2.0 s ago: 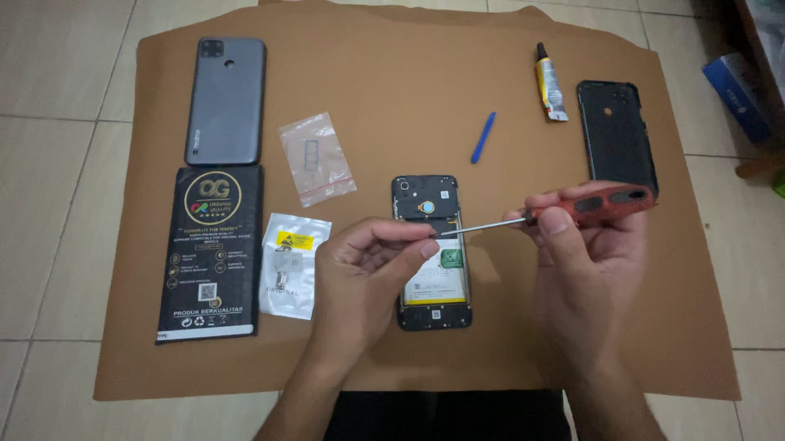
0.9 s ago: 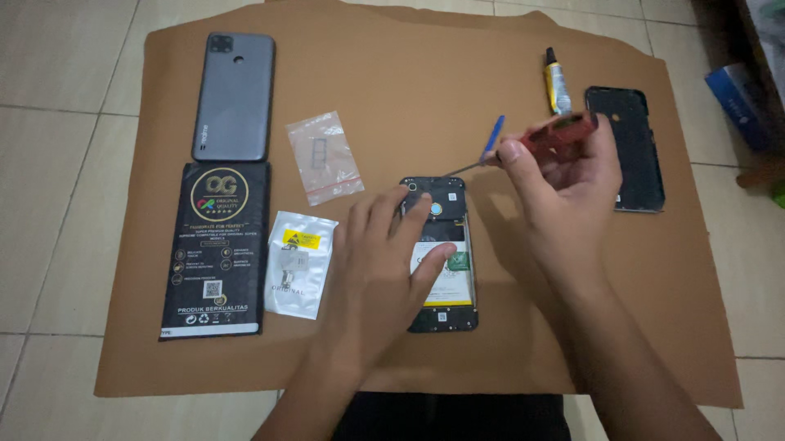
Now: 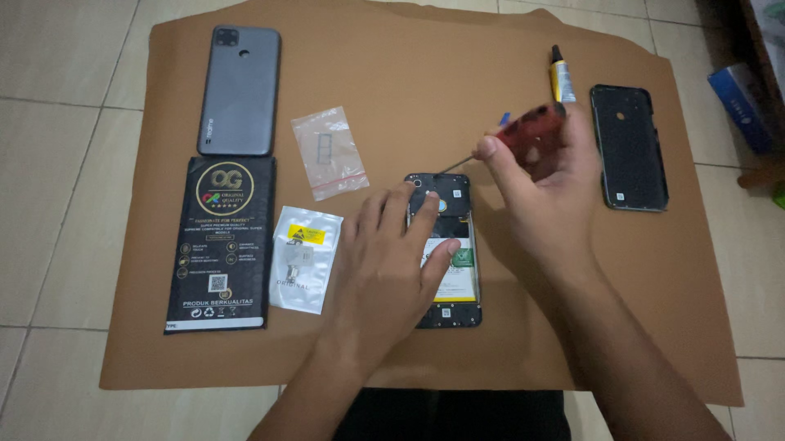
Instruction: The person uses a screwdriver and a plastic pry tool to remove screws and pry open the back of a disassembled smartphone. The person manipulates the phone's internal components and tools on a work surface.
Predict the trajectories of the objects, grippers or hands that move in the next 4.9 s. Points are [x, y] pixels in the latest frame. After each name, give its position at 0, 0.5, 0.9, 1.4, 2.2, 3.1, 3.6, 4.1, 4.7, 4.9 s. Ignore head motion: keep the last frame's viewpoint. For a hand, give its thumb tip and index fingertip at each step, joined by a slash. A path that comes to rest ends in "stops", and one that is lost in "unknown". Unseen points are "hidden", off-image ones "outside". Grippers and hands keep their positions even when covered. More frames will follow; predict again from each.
red-handled screwdriver: [513, 136] [469, 124] [459, 120] [457, 122] [451, 121] [447, 122] [443, 123] [437, 126] [449, 124] [452, 127]
left hand: [457, 245]/[431, 197] [448, 165]/[444, 155] [450, 167]/[444, 152] [437, 164]/[432, 161] [440, 166]/[436, 165] [440, 162]/[434, 160] [441, 162]/[433, 159] [434, 162]/[423, 162] [437, 159]/[430, 157] [436, 163]/[431, 160]
right hand: [487, 142]/[516, 119] [445, 141]/[477, 122] [442, 145]/[434, 98] [435, 150]/[451, 123] [443, 151]/[439, 110] [444, 151]/[441, 106] [443, 150]/[438, 109] [440, 152]/[438, 119] [437, 151]/[442, 116] [442, 155]/[444, 113]

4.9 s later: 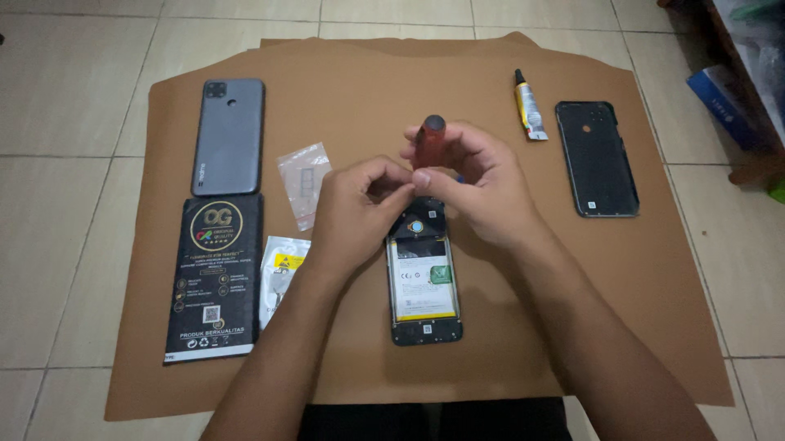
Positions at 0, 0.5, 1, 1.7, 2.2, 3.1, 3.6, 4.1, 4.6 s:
red-handled screwdriver: [428, 151] [424, 154] [422, 151] [424, 154] [428, 151] [420, 151] [428, 150] [433, 147] [489, 118]
left hand: [417, 185]/[413, 182] [417, 185]/[409, 181] [417, 183]/[413, 180] [419, 184]/[412, 181] [420, 184]/[409, 180] [423, 183]/[416, 182] [417, 186]/[419, 178] [417, 186]/[417, 172] [401, 171]/[407, 161]
right hand: [420, 177]/[419, 139] [417, 178]/[413, 146] [419, 175]/[416, 139] [417, 177]/[418, 148] [417, 174]/[426, 146] [426, 170]/[422, 133] [415, 173]/[425, 141] [421, 169]/[436, 144] [476, 129]/[483, 119]

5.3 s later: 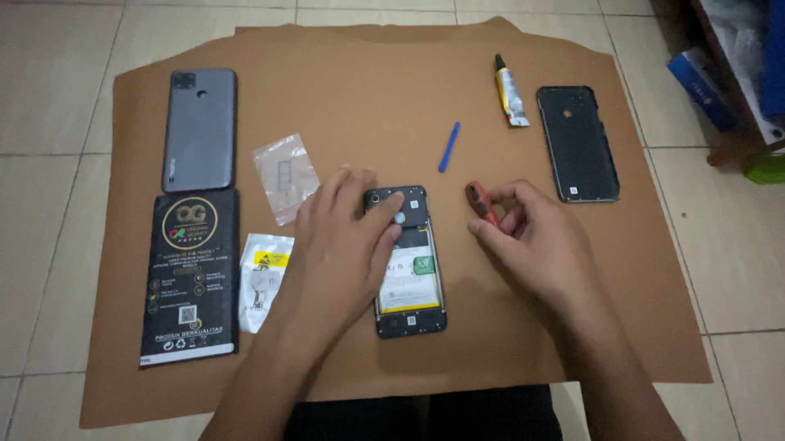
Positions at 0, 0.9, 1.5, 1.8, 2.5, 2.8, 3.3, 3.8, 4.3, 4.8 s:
red-handled screwdriver: [489, 217] [466, 210] stops
opened smartphone with exposed battery: [404, 260] [404, 260] [403, 270] [397, 237] [397, 240] [403, 242] [409, 245] [405, 244] [398, 243] [389, 238]
left hand: [394, 232]/[396, 198] [397, 336]/[372, 270] [408, 287]/[373, 233] [388, 263]/[374, 221] [387, 254]/[381, 231] [390, 259]/[383, 236] [398, 264]/[391, 242] [395, 263]/[386, 239] [387, 259]/[379, 234] [378, 254]/[372, 231]
right hand: [476, 229]/[493, 205] [452, 306]/[456, 272] [454, 289]/[444, 273] [458, 260]/[444, 243] [439, 257]/[429, 224] [451, 241]/[434, 230] [460, 224]/[446, 228] [451, 224]/[439, 211] [438, 239]/[429, 218] [434, 258]/[424, 226]

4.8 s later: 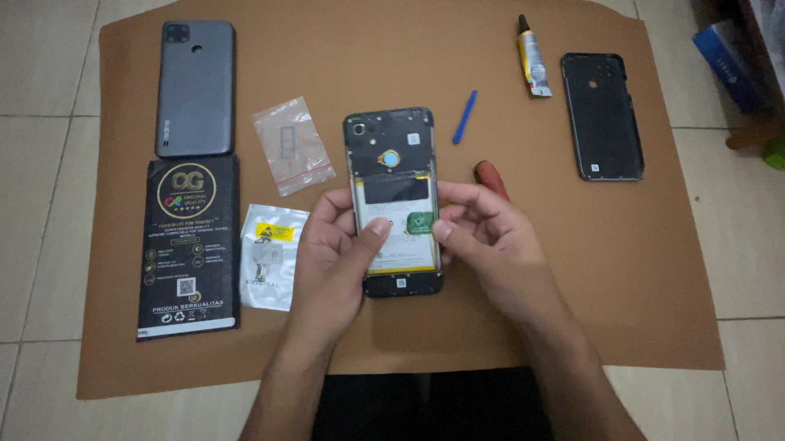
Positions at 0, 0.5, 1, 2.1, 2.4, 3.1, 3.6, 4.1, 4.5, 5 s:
opened smartphone with exposed battery: [395, 205] [383, 196] [380, 194] [379, 193] [384, 194] [389, 194] [395, 201] [391, 199] stops
left hand: [382, 222]/[376, 197] [369, 215]/[362, 189] [369, 214]/[362, 188] [369, 213]/[361, 188] [375, 213]/[365, 191] [380, 215]/[372, 191] [386, 220]/[377, 194] [382, 216]/[372, 191] stops
right hand: [441, 227]/[432, 194] [432, 244]/[423, 201] [431, 247]/[424, 202] [434, 240]/[434, 200] [435, 232]/[437, 194] [437, 224]/[435, 181] [441, 211]/[432, 197] [448, 212]/[432, 197] [442, 220]/[432, 196] [443, 231]/[429, 194]

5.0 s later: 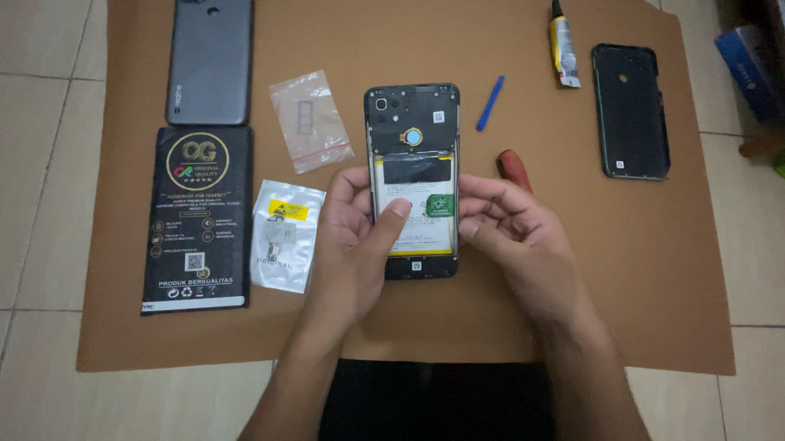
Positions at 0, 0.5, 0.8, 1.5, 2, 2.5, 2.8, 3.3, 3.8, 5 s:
opened smartphone with exposed battery: [413, 184] [409, 182] [407, 179] [402, 180] [396, 186] [402, 184] [409, 189] stops
blue plastic pry tool: [491, 103] [491, 103] [491, 103] [491, 103] [491, 104] [518, 129] [492, 161] [485, 163] [490, 155] [486, 168]
right hand: [466, 221]/[454, 183] [458, 235]/[452, 182] [455, 240]/[448, 181] [499, 236]/[499, 217] [488, 107]/[507, 88] [528, 141]/[515, 133] [497, 168]/[488, 165] [489, 170]/[478, 162] [496, 158]/[479, 157] [481, 172]/[471, 160]

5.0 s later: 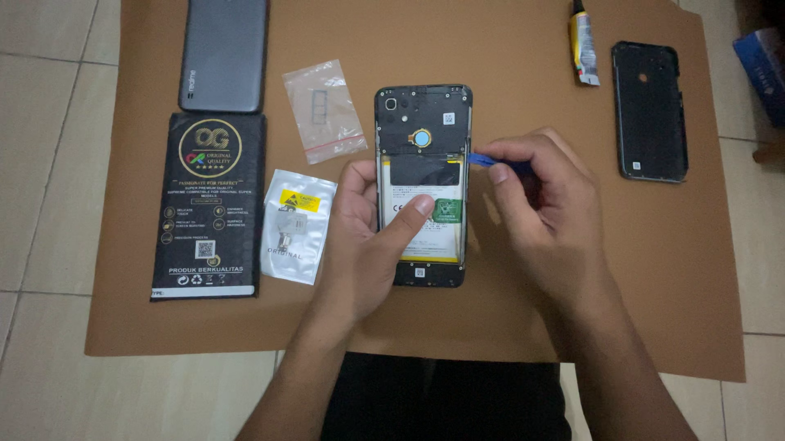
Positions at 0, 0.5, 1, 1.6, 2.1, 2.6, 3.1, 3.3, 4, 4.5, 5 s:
opened smartphone with exposed battery: [422, 186] [421, 187] [421, 186] [417, 186] [414, 183] [412, 182] stops
blue plastic pry tool: [500, 165] [501, 166] [499, 171] [496, 185] [483, 203] [475, 219] [471, 234] [470, 237] [469, 249] [469, 254] [505, 234]
left hand: [426, 199]/[405, 174] [425, 196]/[405, 173] [426, 196]/[406, 173] [420, 193]/[403, 172] [415, 194]/[396, 170] [414, 191]/[397, 166] [413, 191]/[397, 164] [413, 191]/[395, 164] [412, 190]/[394, 162] stops
right hand: [495, 169]/[486, 156] [494, 169]/[486, 157] [491, 175]/[484, 165] [488, 188]/[478, 176] [483, 206]/[471, 189] [482, 223]/[468, 206] [481, 240]/[465, 224] [479, 244]/[466, 226] [478, 255]/[466, 237] [476, 261]/[467, 243] [486, 239]/[476, 226]

